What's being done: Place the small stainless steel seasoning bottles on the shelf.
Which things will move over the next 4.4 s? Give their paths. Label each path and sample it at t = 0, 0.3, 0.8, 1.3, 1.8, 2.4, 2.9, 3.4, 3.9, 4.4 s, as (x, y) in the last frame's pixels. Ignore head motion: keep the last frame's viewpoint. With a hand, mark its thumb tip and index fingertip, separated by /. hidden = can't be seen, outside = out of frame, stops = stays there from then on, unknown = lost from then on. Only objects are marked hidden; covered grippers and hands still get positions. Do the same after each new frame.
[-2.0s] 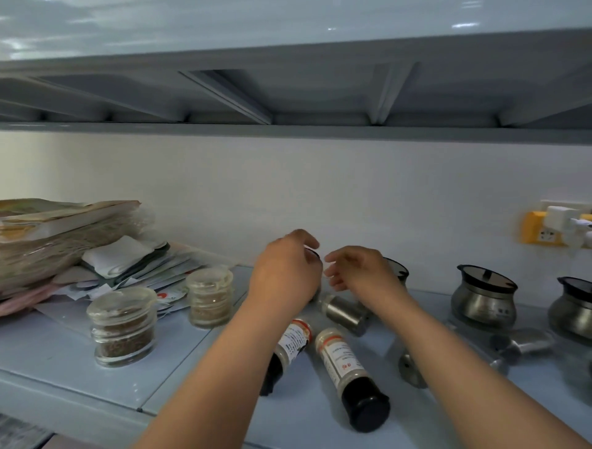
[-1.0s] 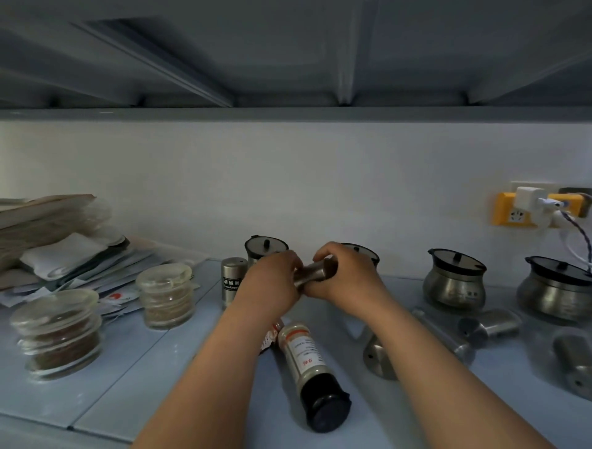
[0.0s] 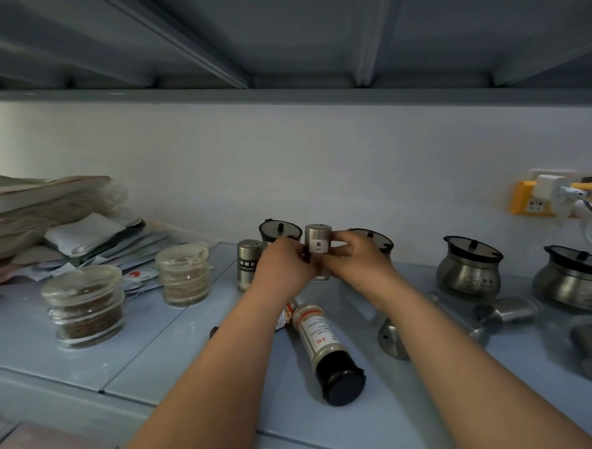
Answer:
steel shaker with white label: (318, 248) (316, 255) (315, 267) (312, 264) (313, 263) (327, 262) (345, 260) stops
steel shaker with black label: (392, 340) (392, 340) (392, 340) (392, 340) (392, 340) (392, 340) (392, 340) (384, 323) (382, 264) (369, 243)
left hand: (322, 262)/(316, 262) (309, 262)/(305, 262) (302, 268)/(300, 265) (299, 268)/(297, 266) (313, 268)/(299, 263) (347, 203)/(333, 205) (428, 290)/(390, 292) (415, 329)/(391, 312) (399, 271)/(371, 253) (383, 245)/(364, 236)
right hand: (312, 254)/(315, 236) (318, 265)/(315, 247) (320, 275)/(313, 268) (318, 277)/(309, 273) (314, 271)/(326, 245) (346, 222)/(359, 248) (419, 261)/(390, 258) (420, 301)/(381, 287) (392, 282)/(373, 255) (372, 272)/(377, 243)

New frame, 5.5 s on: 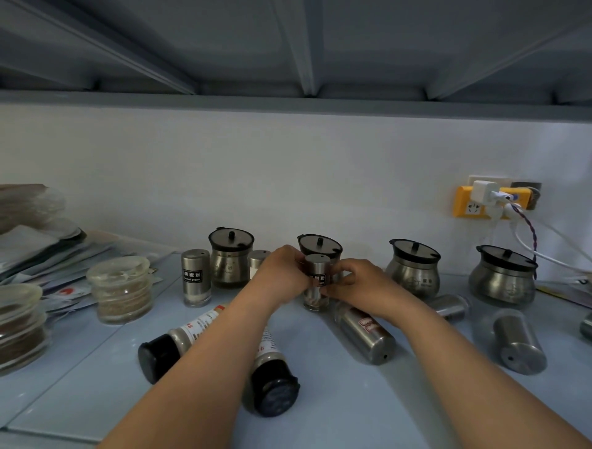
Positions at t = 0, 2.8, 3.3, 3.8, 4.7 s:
steel shaker with red label: (365, 333) hidden hidden (426, 289) (393, 260)
left hand: (316, 281)/(318, 278) (443, 250)/(452, 238) (386, 258)/(394, 255) (375, 254)/(381, 263) (384, 274)/(370, 263)

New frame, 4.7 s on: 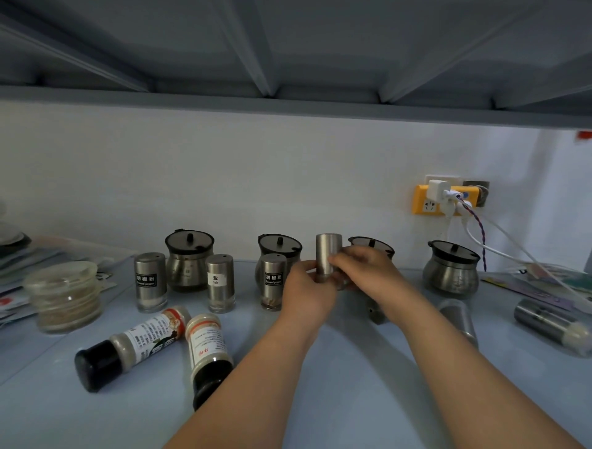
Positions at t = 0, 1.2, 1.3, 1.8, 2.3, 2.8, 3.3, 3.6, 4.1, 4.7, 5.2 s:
steel shaker with red label: (328, 257) (328, 260) (332, 260) (325, 262) (329, 268) (330, 275) (330, 275) (330, 277) stops
steel shaker with printed characters: (377, 314) (377, 314) (377, 314) (377, 314) (377, 314) (377, 314) (377, 314) (377, 314) (409, 299) (404, 286) (395, 263)
left hand: (338, 271)/(326, 261) (328, 273)/(323, 257) (337, 273)/(323, 258) (330, 281)/(317, 266) (323, 288)/(330, 274) (330, 297)/(329, 288) (326, 295)/(310, 267) (350, 283)/(337, 262) (409, 298)/(394, 280) (403, 293)/(396, 271) (421, 278)/(392, 245)
right hand: (329, 257)/(326, 259) (317, 267)/(329, 259) (316, 266)/(332, 259) (324, 273)/(327, 259) (319, 277)/(324, 269) (324, 287)/(329, 276) (324, 287)/(337, 259) (340, 255)/(354, 222) (409, 271)/(401, 263) (406, 294)/(386, 273) (403, 281)/(395, 257)

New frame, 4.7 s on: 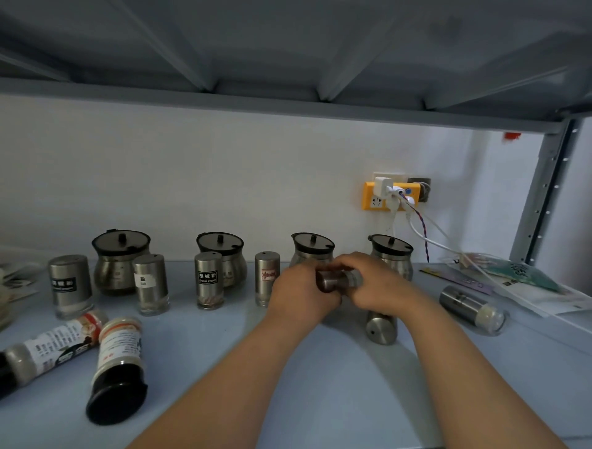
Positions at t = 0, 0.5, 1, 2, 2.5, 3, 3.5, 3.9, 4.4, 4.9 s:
steel shaker with printed characters: (337, 279) (326, 257) (330, 255) (330, 274) stops
steel shaker with white sticker: (381, 327) (381, 327) (381, 327) (381, 327) (381, 327) (381, 327) (394, 308) (394, 294) (392, 272) (399, 254)
left hand: (336, 286)/(332, 264) (349, 270)/(321, 239) (324, 264)/(319, 249) (327, 279)/(332, 272) (328, 278)/(329, 269) (341, 274)/(345, 256) (414, 330)/(385, 280) (407, 306)/(383, 280) (404, 288)/(378, 258) (416, 281)/(403, 258)
right hand: (339, 287)/(321, 267) (336, 274)/(330, 251) (327, 273)/(333, 254) (330, 280)/(330, 275) (329, 283)/(330, 279) (353, 255)/(352, 259) (419, 287)/(387, 271) (399, 307)/(371, 279) (397, 287)/(390, 259) (388, 266)/(399, 257)

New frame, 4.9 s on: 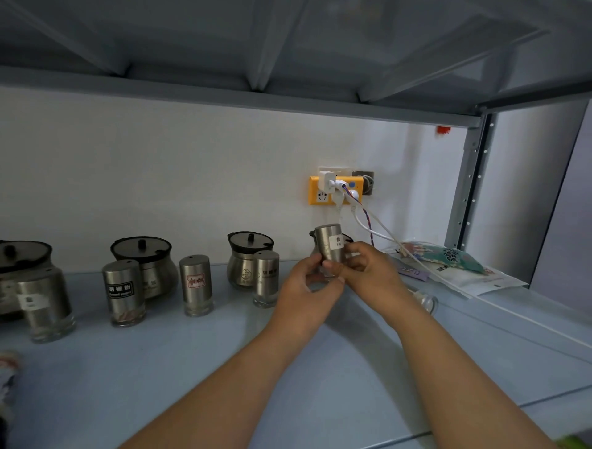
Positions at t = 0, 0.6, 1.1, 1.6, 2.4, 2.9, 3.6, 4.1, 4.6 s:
steel shaker with white sticker: (330, 248) (322, 265) (320, 270) stops
steel shaker with pale powder: (423, 300) (423, 300) (423, 300) (423, 300) (423, 300) (399, 289) (389, 268) (376, 262) (377, 260)
left hand: (347, 275)/(336, 252) (337, 288)/(339, 271) (329, 292)/(334, 275) (327, 289)/(336, 270) (388, 282)/(396, 267) (379, 293)/(387, 281) (382, 286)/(375, 273) (377, 281)/(381, 259) (371, 284)/(380, 260)
right hand: (323, 261)/(333, 252) (316, 282)/(318, 274) (318, 286)/(323, 279) (321, 289)/(321, 278) (414, 253)/(417, 268) (384, 291)/(394, 275) (384, 286)/(385, 251) (374, 280)/(374, 247) (369, 279)/(374, 263)

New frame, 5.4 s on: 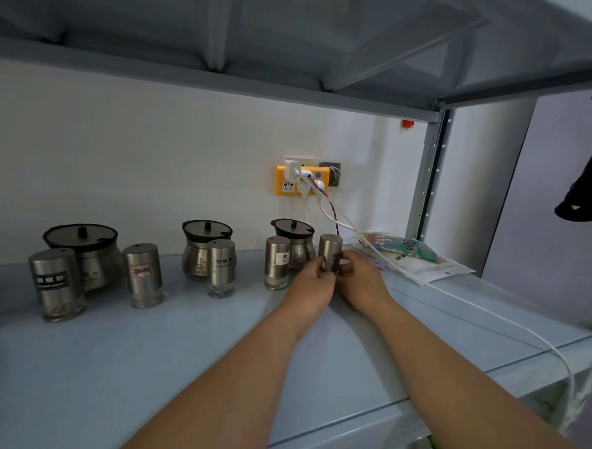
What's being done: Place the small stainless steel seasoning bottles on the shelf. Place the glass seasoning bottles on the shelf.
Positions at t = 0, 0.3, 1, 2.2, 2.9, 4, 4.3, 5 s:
steel shaker with pale powder: (329, 255) (329, 254) (328, 254) (240, 263) hidden hidden hidden hidden
black-capped glass bottle with black-and-white label: outside outside outside outside outside (18, 348) (24, 345) (19, 301)
left hand: (329, 275)/(344, 259) (329, 277)/(345, 264) (329, 275)/(342, 261) (95, 210)/(115, 198) outside outside outside outside
right hand: (330, 277)/(329, 261) (331, 276)/(327, 268) (330, 281)/(326, 271) (89, 288)/(55, 280) outside outside outside outside

